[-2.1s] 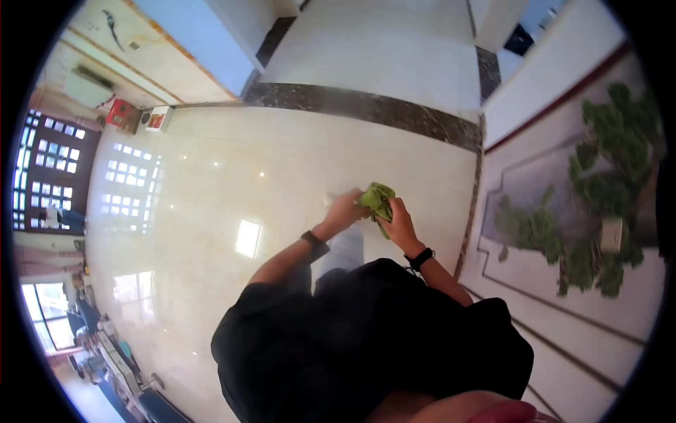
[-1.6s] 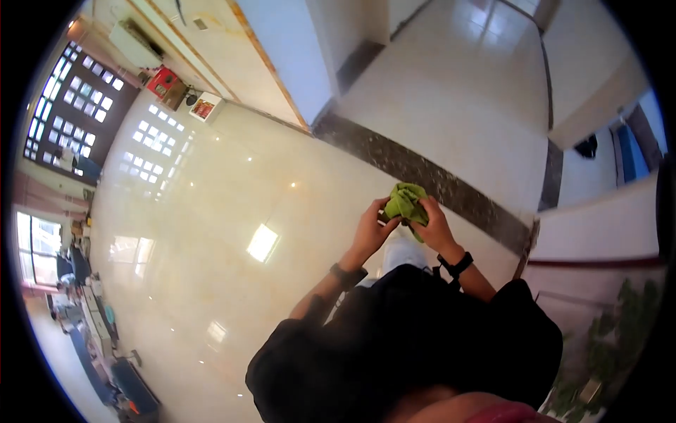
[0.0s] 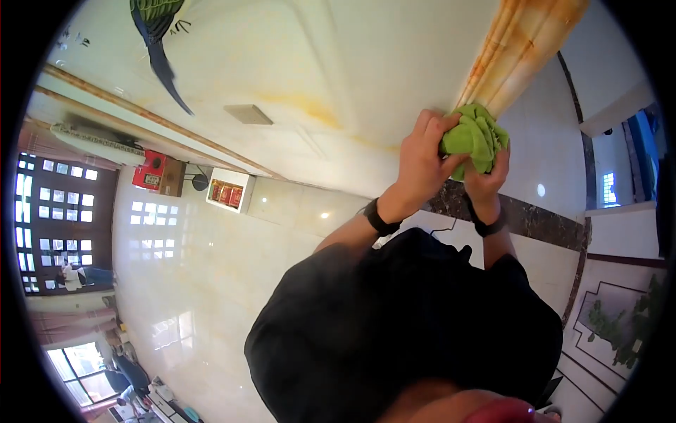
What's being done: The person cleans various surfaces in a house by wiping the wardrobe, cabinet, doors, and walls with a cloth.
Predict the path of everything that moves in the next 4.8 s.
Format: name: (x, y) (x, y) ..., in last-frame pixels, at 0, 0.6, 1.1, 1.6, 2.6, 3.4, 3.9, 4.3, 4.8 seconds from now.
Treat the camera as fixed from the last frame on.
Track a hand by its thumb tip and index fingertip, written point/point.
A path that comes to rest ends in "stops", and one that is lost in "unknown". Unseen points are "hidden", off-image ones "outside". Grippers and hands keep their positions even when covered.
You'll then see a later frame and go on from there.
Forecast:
green cleaning cloth: (476, 136) (442, 169) (302, 153) (213, 127) (315, 118) (299, 146) (183, 125) (201, 118) (172, 121)
left hand: (465, 151)/(455, 119) (428, 173)/(424, 154) (295, 158)/(289, 144) (211, 130)/(204, 121) (310, 124)/(298, 103) (288, 152)/(290, 136) (186, 129)/(178, 118) (193, 125)/(183, 111) (175, 124)/(164, 116)
right hand: (463, 148)/(482, 130) (435, 174)/(450, 162) (310, 162)/(308, 146) (213, 142)/(219, 122) (316, 131)/(325, 113) (296, 151)/(305, 143) (186, 131)/(184, 120) (210, 126)/(214, 114) (175, 128)/(173, 118)

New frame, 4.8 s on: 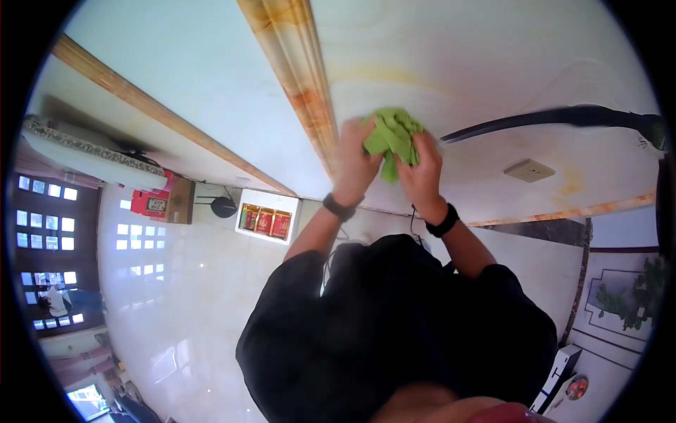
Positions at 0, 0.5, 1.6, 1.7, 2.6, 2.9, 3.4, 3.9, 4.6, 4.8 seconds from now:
green cleaning cloth: (393, 134) (380, 140) (324, 116) (327, 132) (317, 113) (320, 147) (254, 125) (266, 108) (287, 138) (349, 145)
left hand: (381, 140)/(375, 118) (369, 143)/(361, 132) (315, 127)/(301, 121) (320, 139)/(309, 134) (311, 119)/(293, 115) (312, 152)/(303, 139) (251, 129)/(238, 115) (260, 115)/(243, 98) (285, 148)/(272, 134) (342, 154)/(332, 134)
right hand: (396, 149)/(407, 131) (384, 152)/(393, 134) (337, 134)/(336, 111) (340, 148)/(339, 126) (333, 131)/(332, 109) (328, 158)/(328, 140) (259, 139)/(263, 118) (266, 126)/(275, 108) (290, 159)/(299, 137) (354, 162)/(365, 144)

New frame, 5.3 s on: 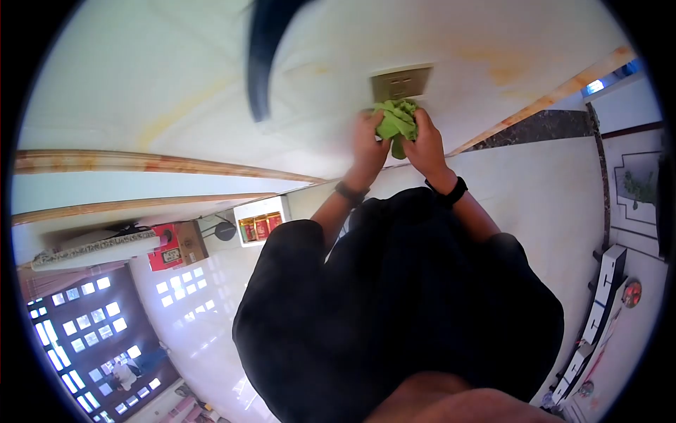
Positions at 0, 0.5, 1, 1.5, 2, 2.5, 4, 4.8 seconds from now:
green cleaning cloth: (396, 122) (544, 80) (510, 92) (559, 83) (532, 70) (550, 91) (569, 54) (514, 9)
left hand: (390, 131)/(382, 111) (528, 89)/(546, 66) (499, 101)/(510, 78) (550, 96)/(563, 74) (517, 86)/(531, 54) (539, 101)/(551, 78) (578, 70)/(579, 55) (524, 18)/(516, 8)
right hand: (404, 134)/(411, 115) (539, 90)/(546, 75) (511, 101)/(514, 81) (542, 94)/(548, 76) (532, 84)/(539, 61) (544, 100)/(551, 85) (566, 56)/(560, 45) (524, 21)/(509, 10)

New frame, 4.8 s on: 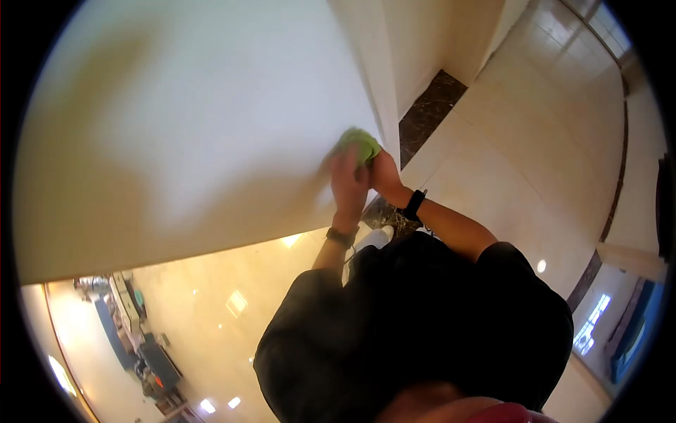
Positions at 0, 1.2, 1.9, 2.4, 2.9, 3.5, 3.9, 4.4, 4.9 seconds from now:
green cleaning cloth: (359, 147) (392, 71) (414, 105) (463, 8) outside outside outside outside outside
left hand: (363, 166)/(353, 146) (392, 92)/(380, 67) (415, 112)/(405, 94) (462, 14)/outside outside outside outside outside outside
right hand: (350, 167)/(357, 143) (399, 90)/(398, 68) (413, 116)/(406, 101) (464, 24)/(464, 13) outside outside outside outside outside

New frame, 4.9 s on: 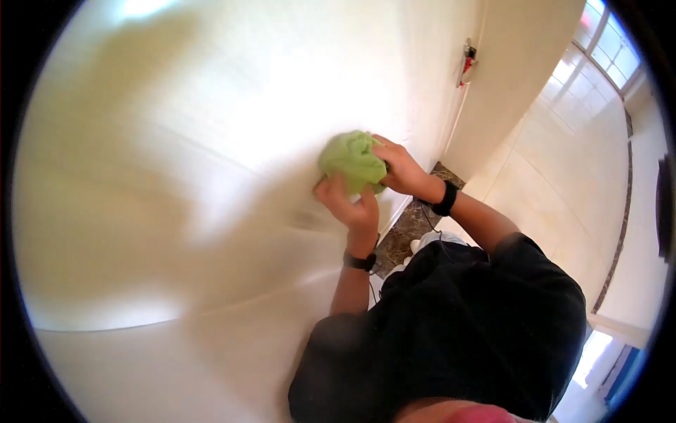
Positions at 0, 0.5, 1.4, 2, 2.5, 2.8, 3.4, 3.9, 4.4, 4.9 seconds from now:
green cleaning cloth: (354, 161) (422, 104) (422, 90) (451, 89) (564, 51) (532, 73) (537, 71) (565, 117) (643, 246) hidden
left hand: (363, 178)/(338, 165) (426, 121)/(414, 99) (427, 103)/(411, 85) (453, 98)/(447, 81) (560, 56)/(558, 40) (529, 76)/(526, 66) (537, 70)/(528, 60) (561, 121)/(558, 114) (642, 239)/(647, 239) unknown
right hand: (368, 169)/(355, 148) (428, 126)/(426, 100) (426, 105)/(422, 84) (452, 103)/(449, 92) (555, 58)/(568, 54) (530, 83)/(538, 73) (537, 85)/(543, 71) (568, 125)/(570, 121) (639, 247)/(641, 253) unknown

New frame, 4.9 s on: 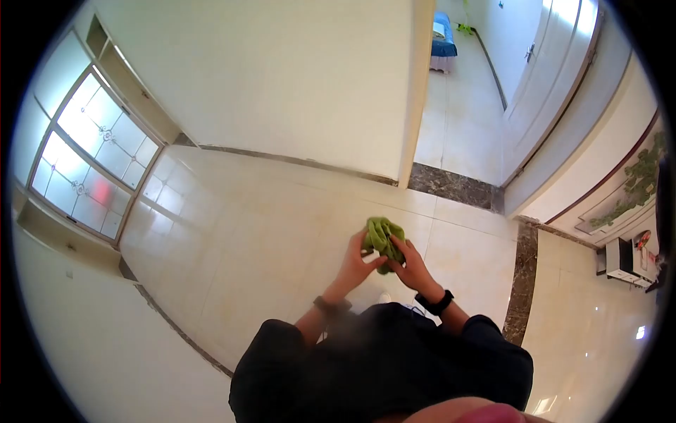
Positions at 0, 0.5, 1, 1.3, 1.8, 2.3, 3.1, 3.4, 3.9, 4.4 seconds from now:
green cleaning cloth: (384, 240) (421, 106) (427, 41) (426, 66) (437, 37) (437, 41) (437, 39) (438, 48) (438, 43) (463, 61)
left hand: (384, 258)/(369, 229) (419, 114)/(411, 99) (426, 46)/(419, 38) (423, 71)/(420, 64) (437, 44)/(434, 34) (441, 46)/(437, 34) (441, 42)/(437, 33) (441, 53)/(437, 43) (441, 48)/(438, 40) (467, 63)/(461, 62)
right hand: (389, 262)/(392, 235) (427, 120)/(428, 101) (430, 51)/(433, 41) (430, 73)/(431, 64) (440, 41)/(435, 31) (435, 48)/(431, 44) (436, 46)/(432, 43) (439, 53)/(434, 48) (442, 50)/(439, 42) (468, 66)/(465, 66)

